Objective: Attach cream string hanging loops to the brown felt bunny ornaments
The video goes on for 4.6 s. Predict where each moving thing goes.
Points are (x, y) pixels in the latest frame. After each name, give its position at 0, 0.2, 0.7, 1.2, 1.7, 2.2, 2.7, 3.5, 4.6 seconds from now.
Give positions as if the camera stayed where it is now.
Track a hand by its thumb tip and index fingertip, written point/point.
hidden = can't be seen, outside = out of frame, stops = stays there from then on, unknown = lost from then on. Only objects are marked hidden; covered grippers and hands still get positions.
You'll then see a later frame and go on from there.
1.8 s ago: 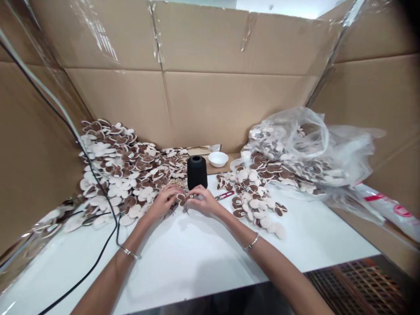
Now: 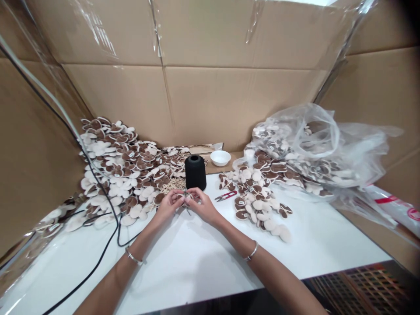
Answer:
red thread snips: (226, 196) (226, 196) (226, 196) (226, 196) (226, 196) (226, 196) (226, 196) (226, 196) (218, 198)
left hand: (186, 198)/(183, 195) (186, 198)/(181, 194) (186, 198)/(181, 203) (184, 196)/(178, 201) (185, 197)/(183, 201) (189, 203)/(184, 207) (187, 203)/(185, 204) stops
right hand: (187, 200)/(186, 194) (187, 197)/(187, 199) (186, 199)/(188, 201) (188, 205)/(194, 217) (190, 196)/(191, 204) (189, 199)/(193, 203) (190, 198)/(193, 202) (187, 200)/(191, 205) (223, 195)/(218, 192)

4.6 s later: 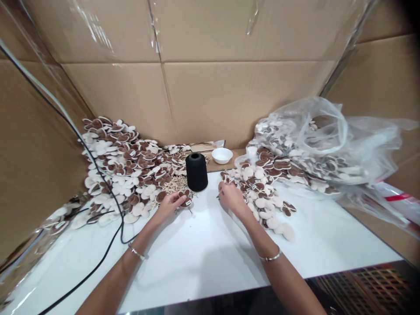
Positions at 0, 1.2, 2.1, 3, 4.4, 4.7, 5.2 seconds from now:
brown felt bunny ornament: (186, 199) (190, 198) (192, 202) (183, 195) (199, 196) stops
red thread snips: (219, 196) (196, 196) (195, 196) (200, 197) hidden (215, 195) (215, 195)
left hand: (187, 196)/(185, 201) (187, 202)/(190, 204) (189, 205)/(189, 206) (183, 193)/(183, 188) (196, 191)/(195, 190) (196, 190)/(195, 191) (192, 188)/(196, 188)
right hand: (224, 192)/(219, 190) (197, 193)/(200, 201) (195, 188)/(201, 197) (204, 196)/(203, 195) (199, 201)/(195, 195) (201, 199)/(195, 197) (202, 199)/(198, 195)

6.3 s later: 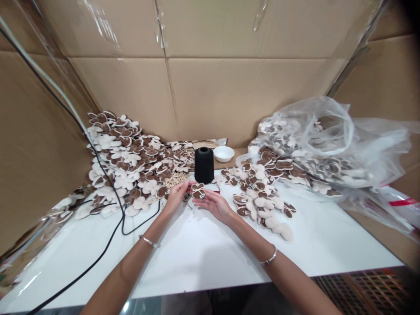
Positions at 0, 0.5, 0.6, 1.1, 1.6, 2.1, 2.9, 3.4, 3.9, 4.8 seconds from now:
left hand: (190, 182)/(195, 184) (194, 186)/(197, 185) (197, 188)/(198, 186) (195, 187)/(194, 185) (196, 188)/(194, 187) (195, 188)/(194, 187) (197, 189)/(198, 191) (198, 190)/(198, 193) (199, 190)/(197, 196) (190, 183)/(189, 186)

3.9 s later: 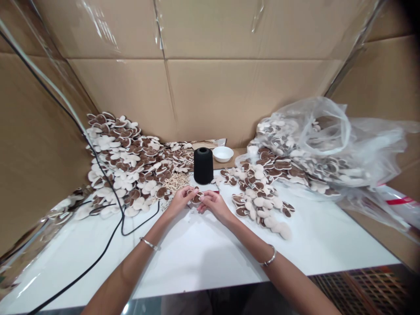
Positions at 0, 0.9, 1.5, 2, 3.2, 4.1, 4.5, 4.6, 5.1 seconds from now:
brown felt bunny ornament: (196, 197) (189, 190) (183, 164) (193, 160) hidden hidden hidden hidden hidden
brown felt bunny ornament: hidden hidden hidden hidden (242, 160) (197, 192) stops
black thread cone: (203, 165) (203, 165) (205, 164) (221, 166) stops
left hand: (198, 191)/(197, 196) (190, 183)/(188, 187) (183, 162)/(183, 164) (192, 157)/(191, 157) (193, 191)/(196, 191) (194, 193)/(195, 191) stops
right hand: (201, 197)/(201, 197) (204, 193)/(203, 191) (200, 177)/(211, 163) (225, 175)/(230, 160) (241, 165)/(238, 161) (203, 195)/(198, 192) (204, 195)/(199, 193) (204, 195)/(200, 194) (204, 195)/(201, 196)

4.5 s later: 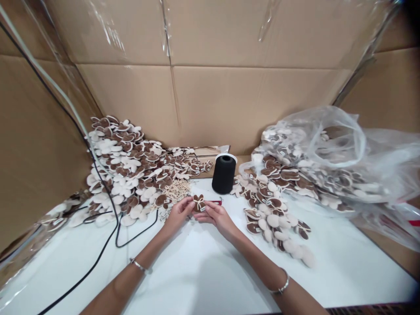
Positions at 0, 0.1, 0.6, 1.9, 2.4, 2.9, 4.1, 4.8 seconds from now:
brown felt bunny ornament: (199, 203) (199, 203) (201, 205) (198, 205) (198, 205) (201, 207) (198, 210) (203, 218)
left hand: (195, 203)/(196, 200) (196, 203)/(196, 200) (197, 204)/(198, 200) (195, 202)/(195, 197) (195, 202)/(194, 198) (195, 205)/(194, 205) (194, 208)/(193, 215) (197, 213)/(198, 221)
right hand: (206, 206)/(200, 203) (205, 206)/(201, 203) (205, 206)/(203, 206) (204, 206)/(200, 204) (201, 213)/(197, 204) (199, 214)/(197, 207) (198, 215)/(194, 211) (201, 207)/(201, 217)

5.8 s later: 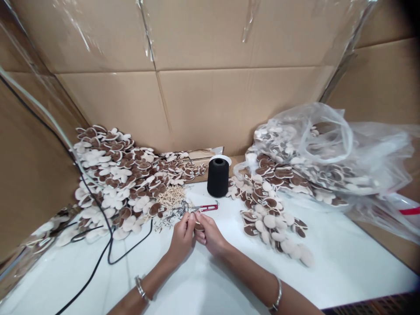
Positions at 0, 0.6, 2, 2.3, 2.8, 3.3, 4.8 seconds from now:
brown felt bunny ornament: (198, 223) (200, 215) (195, 215) (195, 216) (194, 213) (192, 210) (196, 211)
red thread snips: (206, 208) (206, 208) (205, 211) (206, 211) (213, 212) (203, 222) (208, 225)
left hand: (194, 216)/(192, 227) (182, 207)/(183, 218) (194, 214)/(192, 211) (194, 219)/(197, 211) (194, 218)/(194, 208) stops
right hand: (196, 212)/(195, 222) (201, 203)/(201, 212) (210, 215)/(203, 209) (215, 217)/(208, 212) (223, 217)/(217, 211) (201, 211)/(201, 226) (204, 208)/(203, 223)

